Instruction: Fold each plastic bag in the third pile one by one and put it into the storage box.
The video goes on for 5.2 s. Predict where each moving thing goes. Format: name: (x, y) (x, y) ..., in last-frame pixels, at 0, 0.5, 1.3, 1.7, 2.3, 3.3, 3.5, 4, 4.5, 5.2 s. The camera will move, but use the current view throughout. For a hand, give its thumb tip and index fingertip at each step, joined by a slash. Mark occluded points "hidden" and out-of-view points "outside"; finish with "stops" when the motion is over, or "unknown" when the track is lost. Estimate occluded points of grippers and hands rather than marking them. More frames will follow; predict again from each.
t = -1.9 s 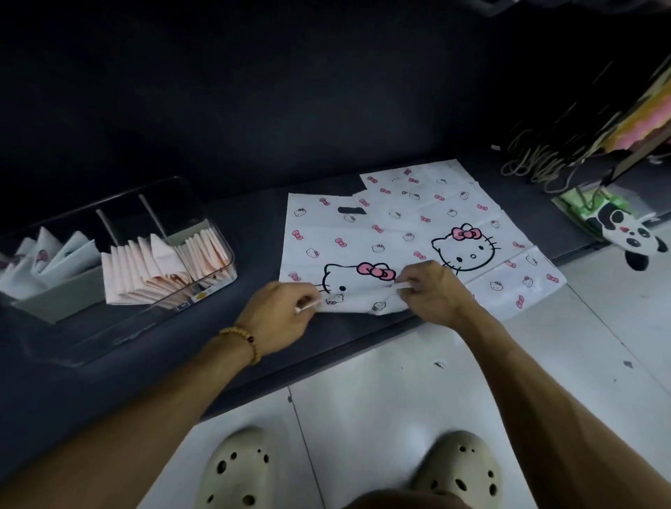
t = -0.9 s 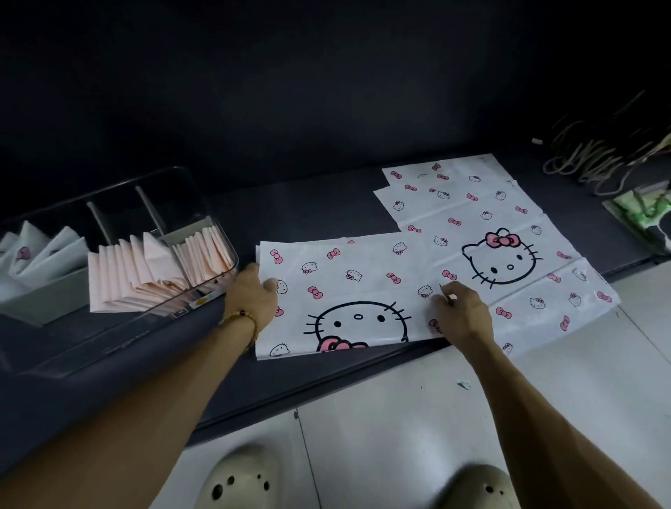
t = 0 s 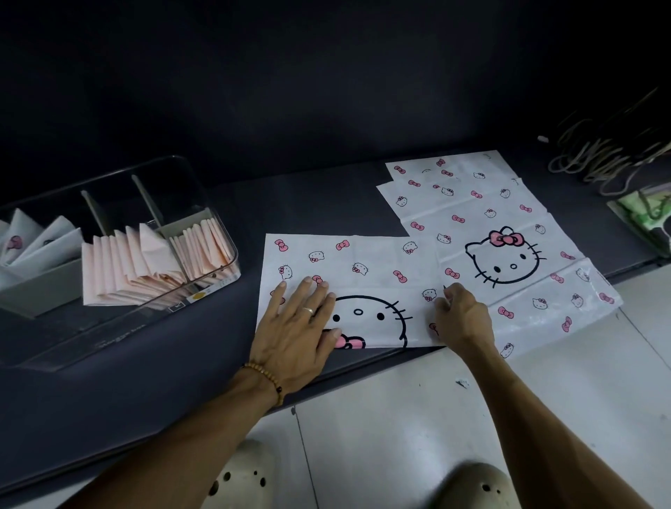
white Hello Kitty plastic bag: (351, 292) (357, 287) (357, 288) (356, 279) (335, 319) (327, 314) (340, 314) (338, 316) (342, 298) (315, 293)
left hand: (334, 329)/(325, 301) (334, 331)/(330, 286) (339, 346)/(339, 299) (322, 324)/(335, 294) (251, 312)/(244, 314) (290, 336)/(282, 292) (289, 341)/(278, 293) (277, 353)/(300, 318) (301, 342)/(310, 318) (290, 303)/(282, 325)
right hand: (442, 299)/(445, 296) (332, 315)/(334, 286) (393, 331)/(393, 321) (405, 307)/(401, 306) (420, 297)/(429, 301) (335, 300)/(334, 276) (291, 327)/(288, 292) (392, 309)/(393, 274) (332, 339)/(325, 342) (350, 296)/(360, 314)

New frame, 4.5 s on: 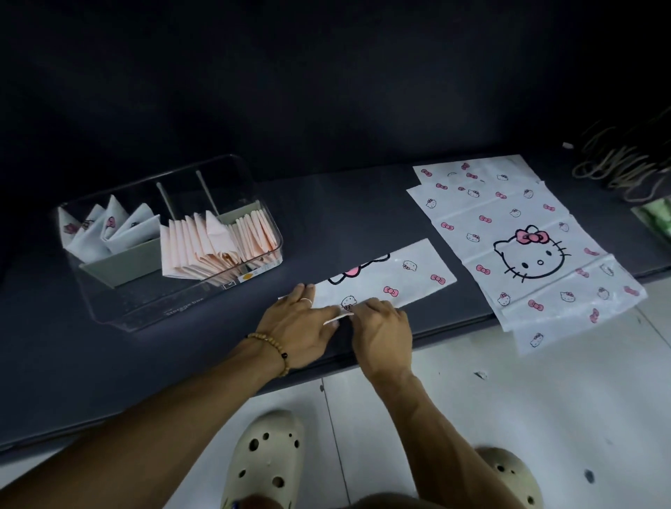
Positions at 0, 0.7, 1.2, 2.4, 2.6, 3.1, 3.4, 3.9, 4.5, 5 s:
white Hello Kitty plastic bag: (372, 283) (348, 278) (348, 285) (350, 300) (347, 311) (334, 321) (336, 315) (338, 306) (327, 300) (343, 307)
left hand: (335, 320)/(342, 301) (325, 287)/(319, 305) (342, 293)/(352, 259) (357, 318)/(334, 262) (348, 333)/(337, 269) (339, 377)/(327, 325) (316, 327)/(319, 323) (318, 293)/(302, 302) (351, 308)/(369, 276) (329, 299)/(341, 271)
right hand: (362, 319)/(356, 322) (378, 284)/(388, 299) (368, 272)/(380, 283) (363, 324)/(375, 289) (363, 343)/(371, 311) (360, 367)/(357, 336) (357, 332)/(356, 326) (361, 290)/(373, 296) (362, 313)/(363, 284) (362, 312)/(363, 286)

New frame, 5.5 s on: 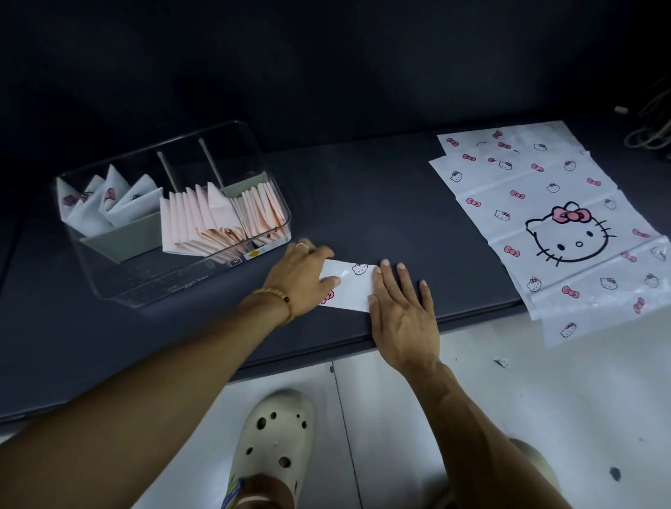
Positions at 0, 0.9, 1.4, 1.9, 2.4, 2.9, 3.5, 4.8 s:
white Hello Kitty plastic bag: (347, 285) (164, 187) (101, 147) (59, 180) (101, 175) hidden hidden hidden
white Hello Kitty plastic bag: (563, 229) (563, 229) (563, 229) (563, 229) (563, 229) (563, 229) (547, 224) (424, 246)
left hand: (337, 274)/(330, 252) (131, 185)/(138, 188) (79, 204)/(72, 201) (79, 204)/(77, 192) (96, 202)/(101, 182) (394, 239)/(406, 232) (488, 250)/(485, 267) (350, 254)/(345, 272)
right hand: (374, 295)/(377, 267) (228, 175)/(213, 181) (158, 143)/(151, 160) (97, 196)/(99, 213) (230, 136)/(212, 129) (551, 258)/(575, 248) (521, 253)/(521, 278) (491, 259)/(507, 254)

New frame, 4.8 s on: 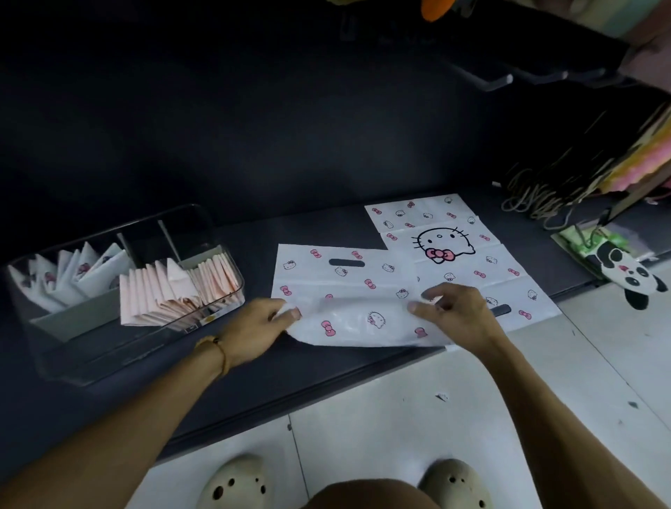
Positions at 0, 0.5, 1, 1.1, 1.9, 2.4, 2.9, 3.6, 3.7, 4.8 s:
white Hello Kitty plastic bag: (354, 299) (343, 306) (341, 306) (342, 305) (345, 305) (342, 305) (343, 300) (333, 333) (332, 335) (331, 339)
left hand: (298, 311)/(295, 327) (275, 294)/(278, 310) (277, 298)/(264, 295) (278, 306)/(264, 291) (313, 338)/(318, 299) (321, 334)/(314, 297) (323, 338)/(316, 297) (280, 321)/(262, 336) (271, 325)/(263, 333) (290, 345)/(290, 309)
right hand: (408, 305)/(421, 300) (410, 301)/(415, 309) (416, 315)/(417, 325) (415, 314)/(417, 325) (314, 312)/(315, 293) (400, 332)/(399, 310) (382, 336)/(381, 332) (399, 336)/(406, 345) (402, 331)/(417, 344) (326, 328)/(329, 301)

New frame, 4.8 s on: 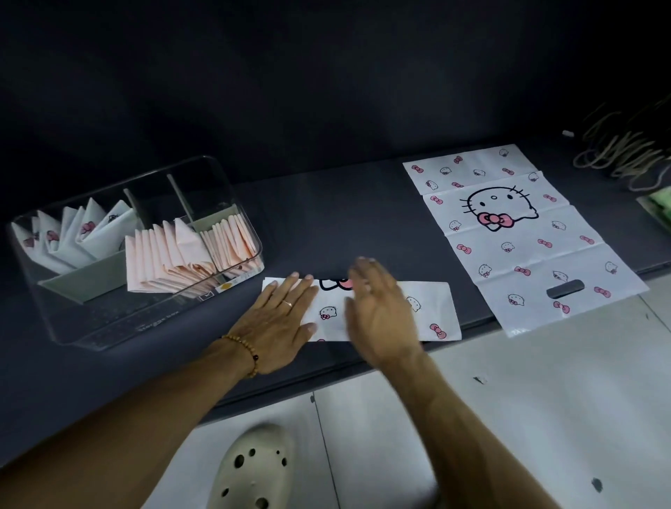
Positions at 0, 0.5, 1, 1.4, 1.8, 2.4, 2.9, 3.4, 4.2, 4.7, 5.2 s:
white Hello Kitty plastic bag: (359, 311) (357, 311) (362, 305) (366, 288) (352, 290) (350, 298) (360, 293) (355, 300) (365, 309) (349, 324) (346, 310)
left hand: (313, 319)/(314, 279) (304, 342)/(317, 287) (305, 320)/(318, 310) (321, 338)/(324, 309) (328, 307)/(324, 323) (329, 300)/(314, 311) (350, 290)/(362, 271) (339, 316)/(329, 301) (363, 316)/(349, 258) (345, 343)/(351, 313) (325, 305)/(313, 322)
right hand: (353, 302)/(358, 272) (394, 318)/(397, 287) (407, 309)/(411, 281) (352, 329)/(347, 327) (378, 315)/(375, 327) (384, 307)/(379, 311) (390, 299)/(396, 281) (366, 331)/(392, 295) (407, 348)/(410, 320) (370, 380)/(369, 347) (365, 307)/(375, 314)

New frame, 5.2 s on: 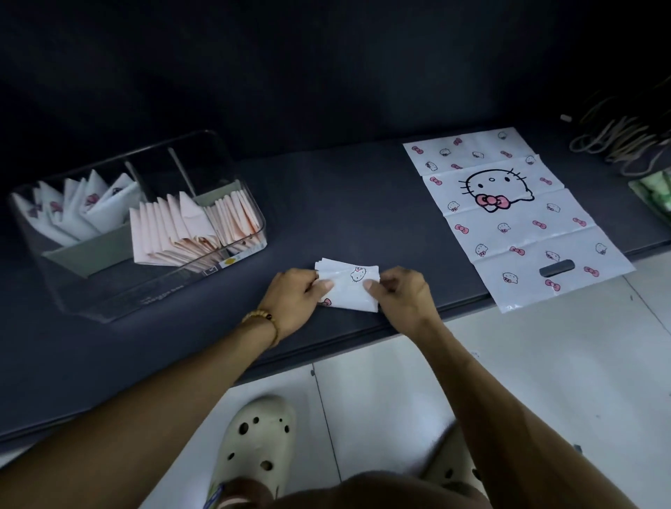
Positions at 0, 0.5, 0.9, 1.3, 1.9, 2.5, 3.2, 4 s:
white Hello Kitty plastic bag: (347, 285) (345, 286) (354, 284) (351, 283) (346, 283) (351, 284) (208, 184) (85, 189)
left hand: (327, 279)/(315, 296) (327, 274)/(312, 264) (335, 279)/(344, 262) (334, 281)/(342, 261) (328, 272)/(341, 245) (345, 267)/(340, 258) (160, 178)/(169, 178) (42, 204)/(43, 208)
right hand: (365, 282)/(375, 290) (372, 286)/(369, 289) (377, 280)/(377, 280) (368, 281)/(374, 255) (371, 281)/(379, 252) (371, 279)/(389, 251) (240, 166)/(221, 178) (83, 185)/(100, 191)

